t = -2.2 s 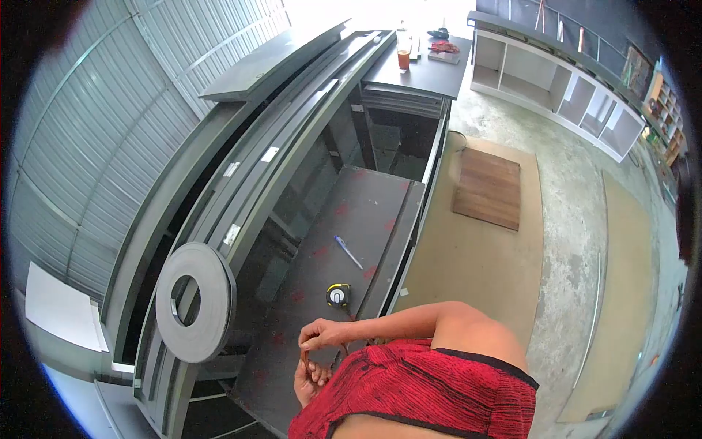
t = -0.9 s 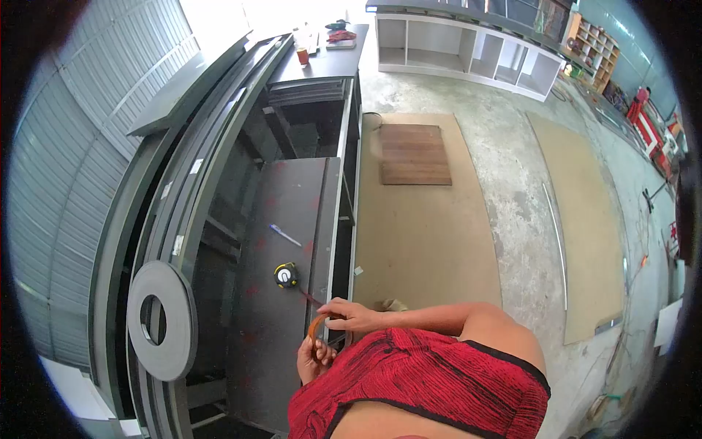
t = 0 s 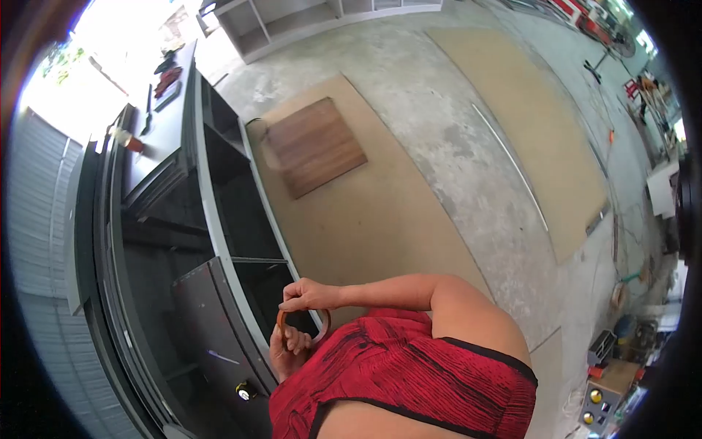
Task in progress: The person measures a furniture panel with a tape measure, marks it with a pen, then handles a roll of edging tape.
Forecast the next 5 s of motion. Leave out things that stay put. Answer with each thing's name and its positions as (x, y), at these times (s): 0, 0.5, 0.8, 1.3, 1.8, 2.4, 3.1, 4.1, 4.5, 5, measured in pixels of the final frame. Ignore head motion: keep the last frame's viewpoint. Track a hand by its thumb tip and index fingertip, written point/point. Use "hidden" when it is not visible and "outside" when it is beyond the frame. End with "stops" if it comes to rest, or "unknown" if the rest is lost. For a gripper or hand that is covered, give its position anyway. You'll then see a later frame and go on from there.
small brown coil of edging tape: (304, 325) (303, 300) (297, 300) (292, 318) (291, 351) (285, 415) outside outside outside outside
left hand: (274, 329)/(287, 336) (274, 303)/(287, 309) (271, 307)/(285, 314) (269, 325)/(282, 332) (270, 358)/(284, 362) (268, 420)/(280, 422) outside outside outside outside
right hand: (282, 308)/(292, 310) (284, 281)/(290, 286) (278, 280)/(286, 286) (276, 298)/(280, 304) (275, 330)/(271, 333) (266, 400)/(265, 401) outside outside outside (293, 428)/(300, 423)

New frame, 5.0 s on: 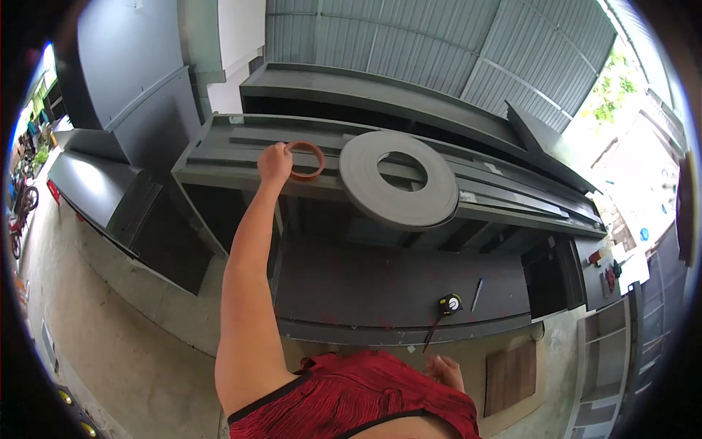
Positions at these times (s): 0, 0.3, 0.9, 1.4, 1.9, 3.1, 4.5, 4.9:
small brown coil of edging tape: (304, 160) (305, 157) (306, 159) (310, 164) (310, 164) (176, 265) (201, 131) (219, 130)
left hand: (285, 149)/(283, 150) (289, 146)/(283, 151) (290, 149)/(288, 150) (294, 154)/(292, 154) (291, 158)/(290, 156) (160, 268)/(157, 271) (194, 124)/(193, 127) (214, 122)/(211, 124)
right hand: (438, 357)/(430, 360) (437, 382)/(430, 385) (441, 375)/(436, 380) (438, 373)/(434, 376) (435, 379)/(432, 382) (416, 398)/(412, 400) (299, 319)/(299, 324) (297, 315)/(297, 322)

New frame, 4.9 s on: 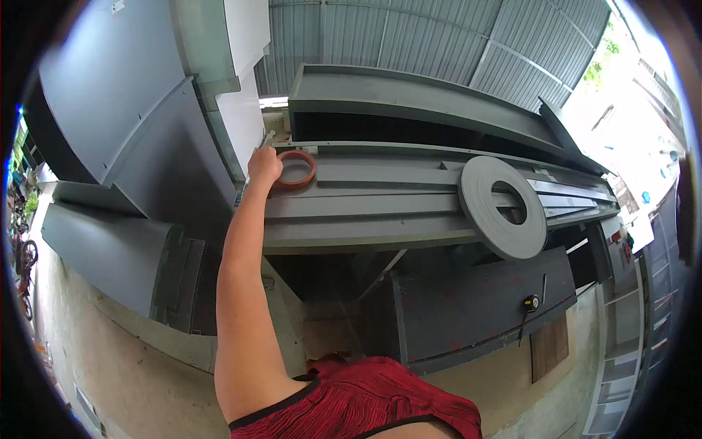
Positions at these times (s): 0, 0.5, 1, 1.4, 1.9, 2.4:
left hand: (277, 157)/(272, 159) (280, 157)/(276, 155) (280, 160)/(277, 153) (273, 150)/(267, 138) (379, 262)/(386, 245) (448, 360)/(453, 331)
right hand: (433, 354)/(430, 358) (436, 354)/(434, 359) (439, 361)/(437, 366) (451, 405)/(448, 408) (444, 422)/(444, 424) outside

